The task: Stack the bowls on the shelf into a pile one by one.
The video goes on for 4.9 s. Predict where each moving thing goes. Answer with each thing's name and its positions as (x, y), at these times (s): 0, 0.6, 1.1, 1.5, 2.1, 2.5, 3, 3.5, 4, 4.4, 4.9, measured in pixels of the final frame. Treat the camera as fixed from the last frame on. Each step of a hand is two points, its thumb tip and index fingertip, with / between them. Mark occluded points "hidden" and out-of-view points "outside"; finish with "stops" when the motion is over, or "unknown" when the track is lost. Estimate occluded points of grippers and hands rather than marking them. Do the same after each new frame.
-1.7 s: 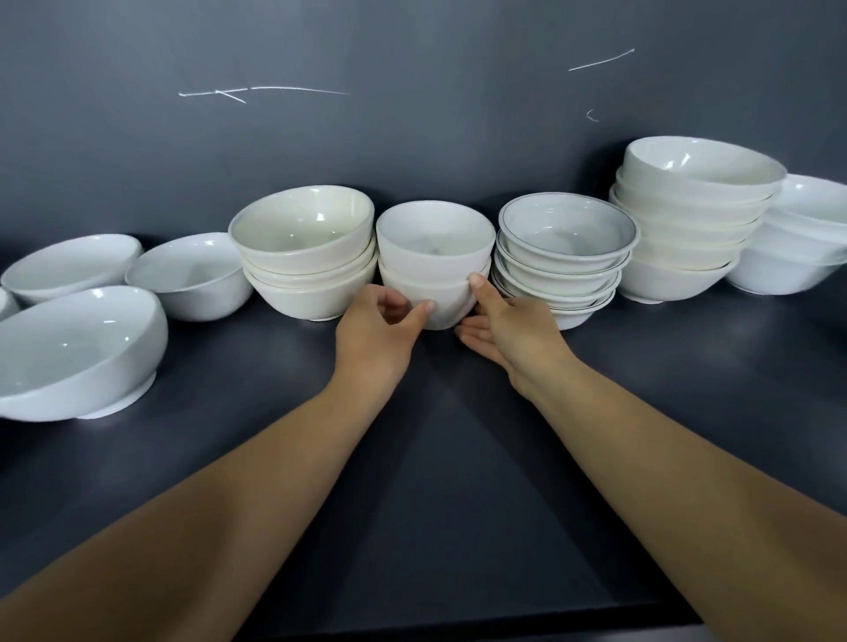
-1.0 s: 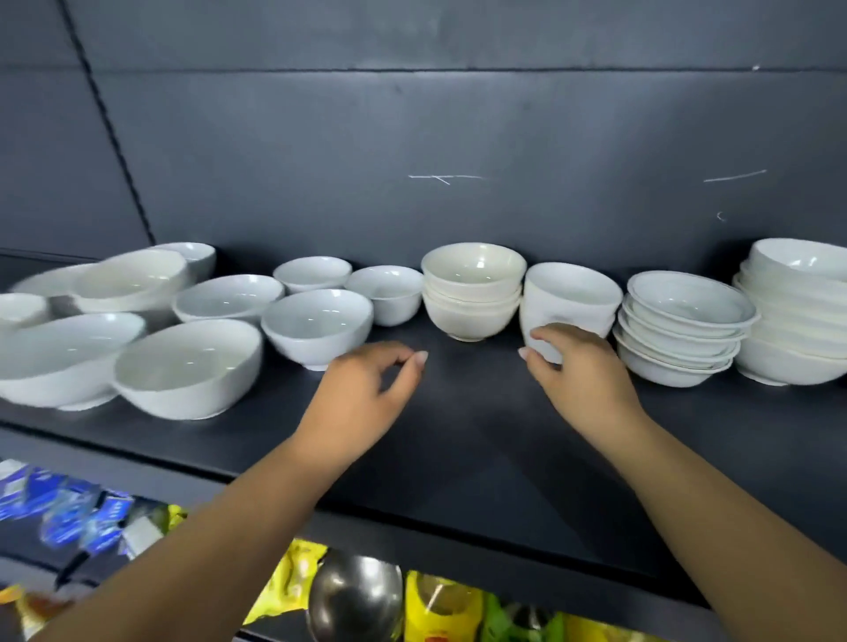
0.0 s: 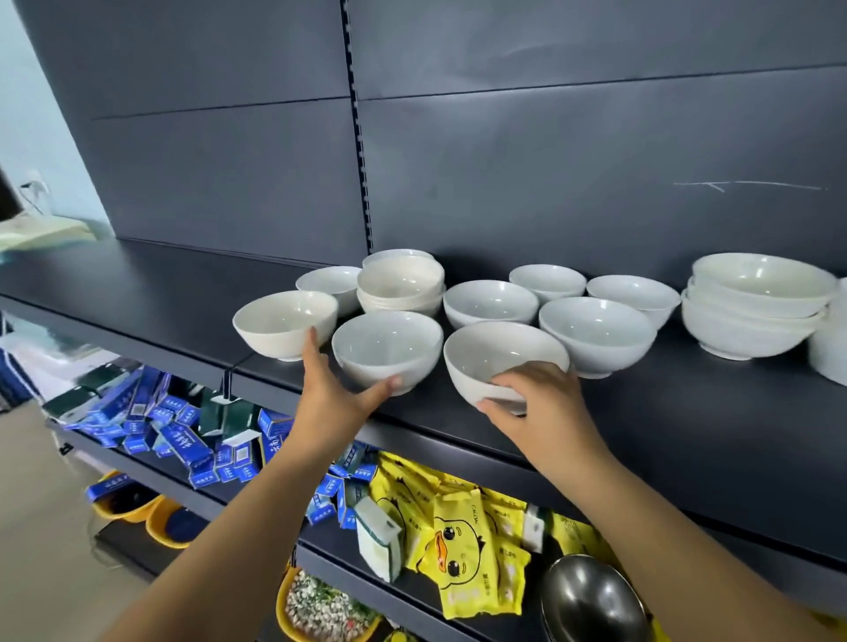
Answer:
cream ceramic bowl: (503, 363) (508, 368) (543, 390) (600, 429) (821, 287) (777, 231) (766, 272) (764, 276) (758, 280) stops
left hand: (396, 380)/(318, 321) (411, 386)/(351, 320) (441, 392)/(355, 303) (581, 433)/(577, 382) (802, 276)/(806, 256) (779, 233)/(760, 211) (758, 287)/(740, 270) (742, 296)/(726, 267) (513, 256)/(509, 250) (228, 347)/(238, 354) (252, 380)/(263, 377)
right hand: (476, 409)/(490, 399) (491, 404)/(530, 343) (519, 437)/(570, 361) (608, 468)/(629, 420) outside (820, 245)/(822, 210) (797, 290)/(815, 259) (800, 283)/(800, 250) (565, 286)/(557, 271) (296, 333)/(303, 312) (275, 353)/(295, 348)

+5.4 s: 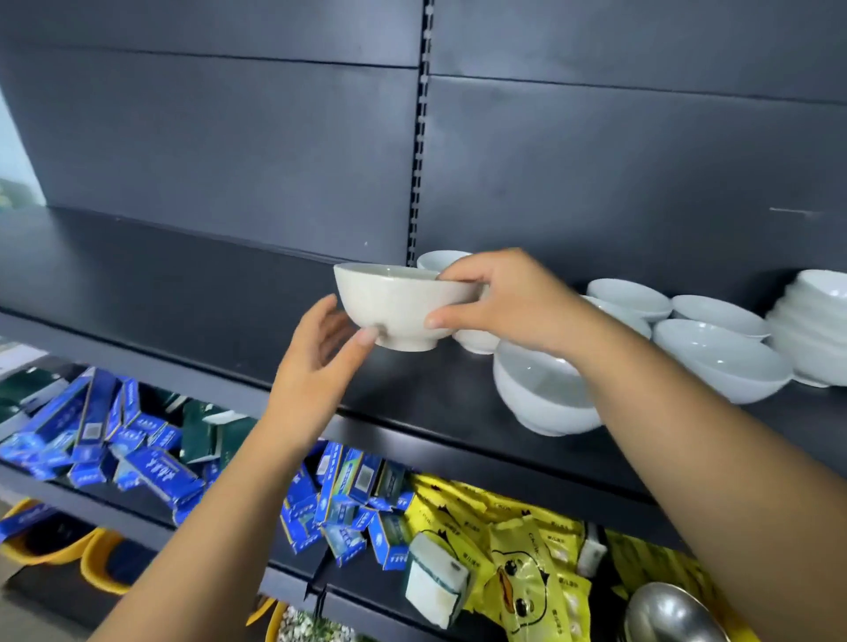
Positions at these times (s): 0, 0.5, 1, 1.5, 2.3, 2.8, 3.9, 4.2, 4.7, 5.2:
cream ceramic bowl: (406, 304) (777, 240) outside outside outside outside outside stops
left hand: (387, 327)/(361, 294) (835, 240)/(740, 193) outside outside outside outside/(815, 266) (460, 273)/(449, 290) (395, 356)/(390, 370) (394, 349)/(393, 367) (418, 317)/(414, 344)
right hand: (421, 322)/(431, 312) outside/(821, 212) outside outside outside outside (525, 278)/(520, 261) (460, 316)/(490, 323) (463, 323)/(501, 306) (479, 279)/(497, 281)

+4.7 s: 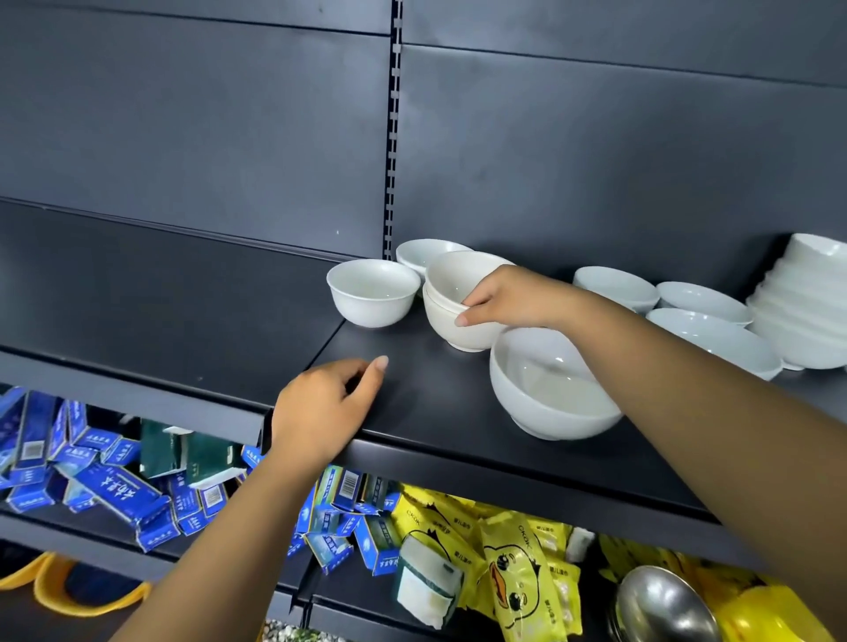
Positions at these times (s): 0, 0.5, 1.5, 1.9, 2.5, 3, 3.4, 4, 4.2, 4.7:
cream ceramic bowl: (462, 285) (469, 288) (774, 280) outside outside outside outside outside outside outside
left hand: (381, 356)/(379, 371) (406, 319)/(401, 347) outside/(775, 223) outside outside outside outside outside outside/(828, 205) outside/(813, 294)
right hand: (452, 321)/(495, 304) (469, 273)/(487, 274) outside outside outside outside outside outside outside outside

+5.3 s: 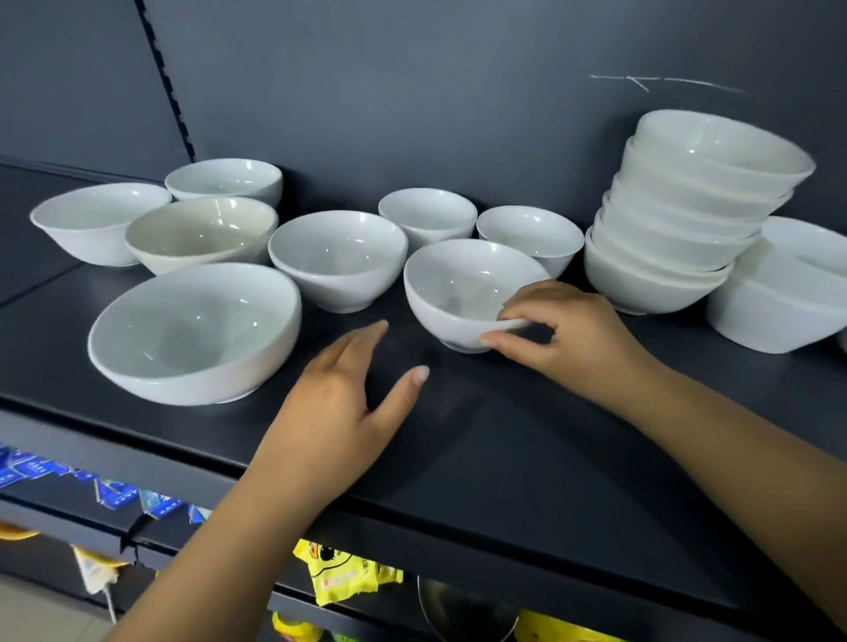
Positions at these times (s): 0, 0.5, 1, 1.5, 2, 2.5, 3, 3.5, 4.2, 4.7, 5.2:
white footed bowl: (474, 294) (466, 338) (472, 337) (467, 340) (479, 361) (481, 382) (474, 392) (485, 384) (484, 380) (489, 380) (503, 383)
white footed bowl: (196, 332) (196, 332) (210, 324) (213, 341) (477, 238) (462, 302) (474, 313) (495, 308) (497, 306) (500, 306) (506, 306)
white footed bowl: (337, 258) (337, 258) (337, 258) (337, 258) (337, 258) (337, 258) (337, 258) (337, 258) (342, 262) (359, 168) (521, 158)
left hand: (426, 376)/(390, 310) (407, 396)/(378, 314) (277, 358)/(52, 315) (247, 385)/(171, 325) (526, 317)/(412, 199) (502, 360)/(410, 241) (501, 375)/(420, 267) (468, 344)/(456, 256) (346, 271)/(343, 280) (342, 166)/(347, 179) (539, 147)/(507, 29)
right hand: (476, 338)/(497, 337) (479, 397)/(483, 381) (484, 432)/(482, 302) (486, 430)/(479, 301) (481, 417)/(485, 295) (482, 409)/(493, 284) (518, 365)/(510, 278) (524, 372)/(528, 268) (535, 369)/(540, 263) (540, 394)/(533, 253) (579, 186)/(570, 115)

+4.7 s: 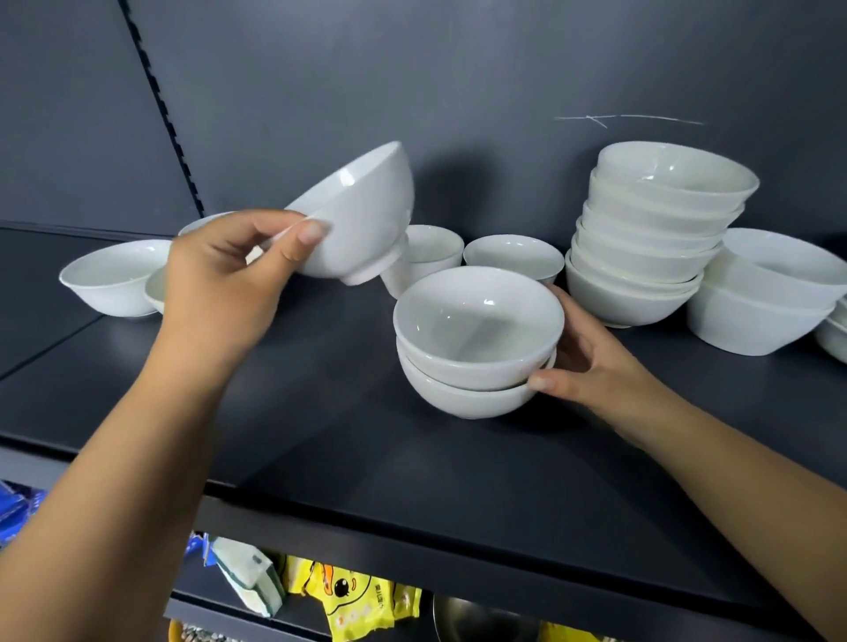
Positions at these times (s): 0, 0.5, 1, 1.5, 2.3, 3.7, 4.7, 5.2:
white footed bowl: (472, 394) (482, 395) (482, 395) (472, 398) (324, 378) (331, 376) (396, 295) (396, 295)
white footed bowl: (478, 327) (482, 327) (482, 327) (472, 374) (314, 350) (316, 347) (395, 267) (395, 267)
white footed bowl: (349, 216) (498, 192) (491, 287) (474, 305) (301, 295) (305, 292) (391, 231) (391, 231)
deep white cup-shaped bowl: (426, 254) (426, 254) (426, 254) (426, 254) (426, 254) (428, 268) (612, 244) (774, 279)
small white bowl with flared rim: (513, 257) (513, 257) (513, 257) (513, 257) (509, 264) (557, 338) stops
left hand: (332, 217)/(336, 229) (486, 196)/(456, 105) (466, 313)/(459, 251) (465, 329)/(455, 273) (332, 359)/(268, 272) (337, 353)/(248, 265) (432, 241)/(313, 179) (780, 291)/(752, 214)
right hand: (521, 404)/(510, 278) (525, 222)/(524, 161) (523, 354)/(542, 238) (495, 367)/(522, 254) (466, 291)/(484, 244) (418, 263)/(425, 265) (659, 241)/(669, 236) outside

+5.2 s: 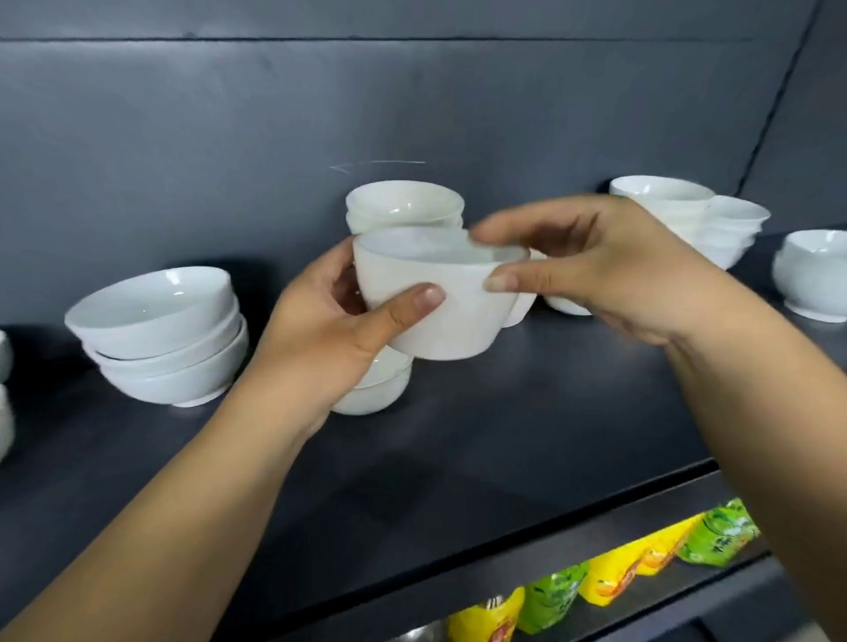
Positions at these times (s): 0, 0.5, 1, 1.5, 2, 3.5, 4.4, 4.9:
deep white cup-shaped bowl: (438, 291) (612, 153) (521, 205) (511, 229) (506, 232) (506, 232) (506, 232) hidden
small white bowl with flared rim: (373, 383) (373, 383) (373, 383) (373, 383) (373, 383) (558, 379) outside (762, 168)
left hand: (447, 297)/(423, 243) (617, 168)/(533, 133) (537, 226)/(483, 198) (524, 239)/(472, 227) (539, 251)/(503, 236) (604, 388)/(544, 320) outside (796, 176)/(748, 175)
right hand: (504, 290)/(470, 233) (643, 160)/(611, 133) (554, 222)/(521, 201) (542, 238)/(528, 232) (553, 225)/(535, 184) (619, 430)/(571, 353) outside (791, 185)/(791, 154)

